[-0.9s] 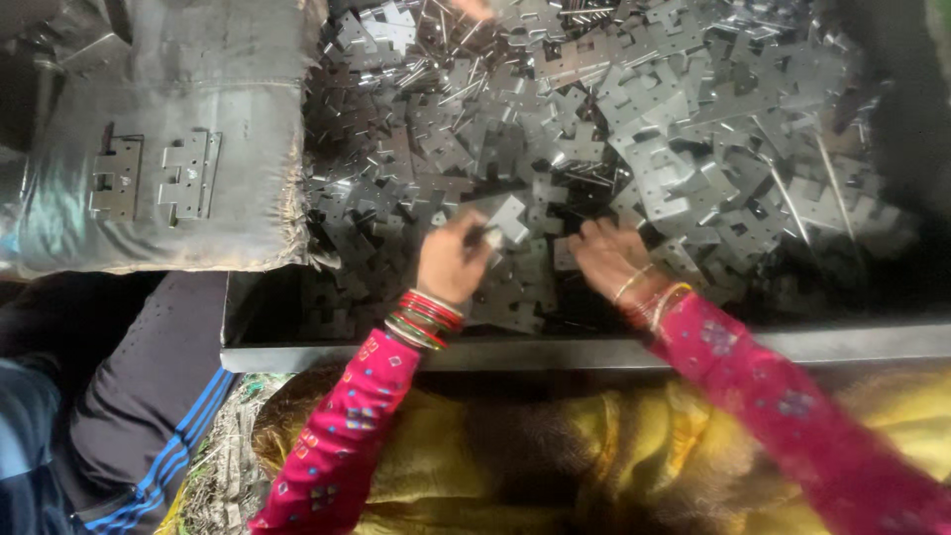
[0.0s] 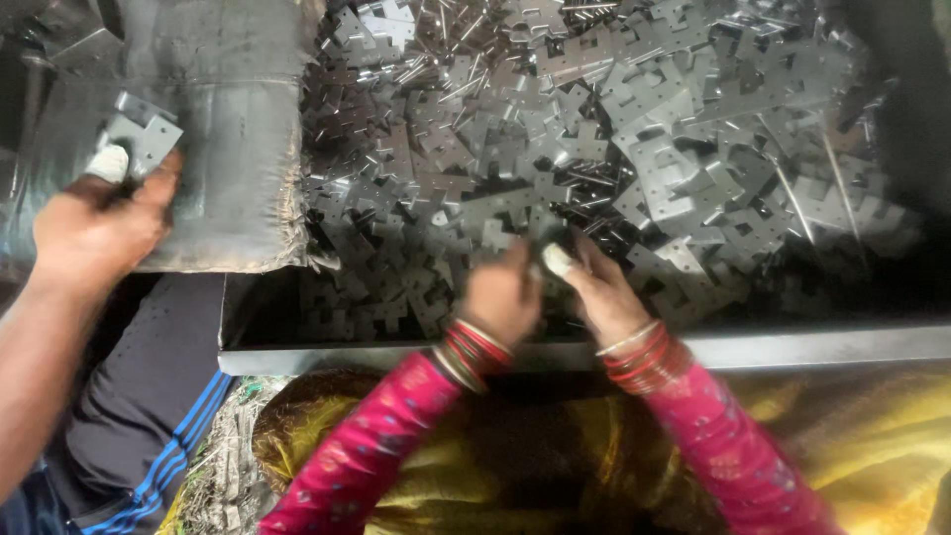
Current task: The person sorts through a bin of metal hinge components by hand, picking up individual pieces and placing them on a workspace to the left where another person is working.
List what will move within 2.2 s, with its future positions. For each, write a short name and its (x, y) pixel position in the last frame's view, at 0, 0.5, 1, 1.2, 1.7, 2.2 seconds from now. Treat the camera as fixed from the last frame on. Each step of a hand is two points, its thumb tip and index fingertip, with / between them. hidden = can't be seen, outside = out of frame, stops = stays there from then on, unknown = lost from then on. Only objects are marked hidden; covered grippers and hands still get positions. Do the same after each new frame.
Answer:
notched metal hinge assembly: (541, 250) (174, 166) (175, 180) stops
notched metal hinge plate: hidden (662, 254) (670, 235) (725, 244) (707, 247) (691, 249)
left hand: (541, 272)/(536, 239) (168, 176)/(157, 163) (493, 230)/(488, 180) (491, 225)/(492, 192) (495, 206)/(492, 193) (477, 184)/(470, 160)
right hand: (561, 259)/(548, 235) (665, 268)/(690, 251) (703, 231)/(718, 227) (761, 223)/(738, 204) (593, 270)/(591, 262) (724, 202)/(696, 204)

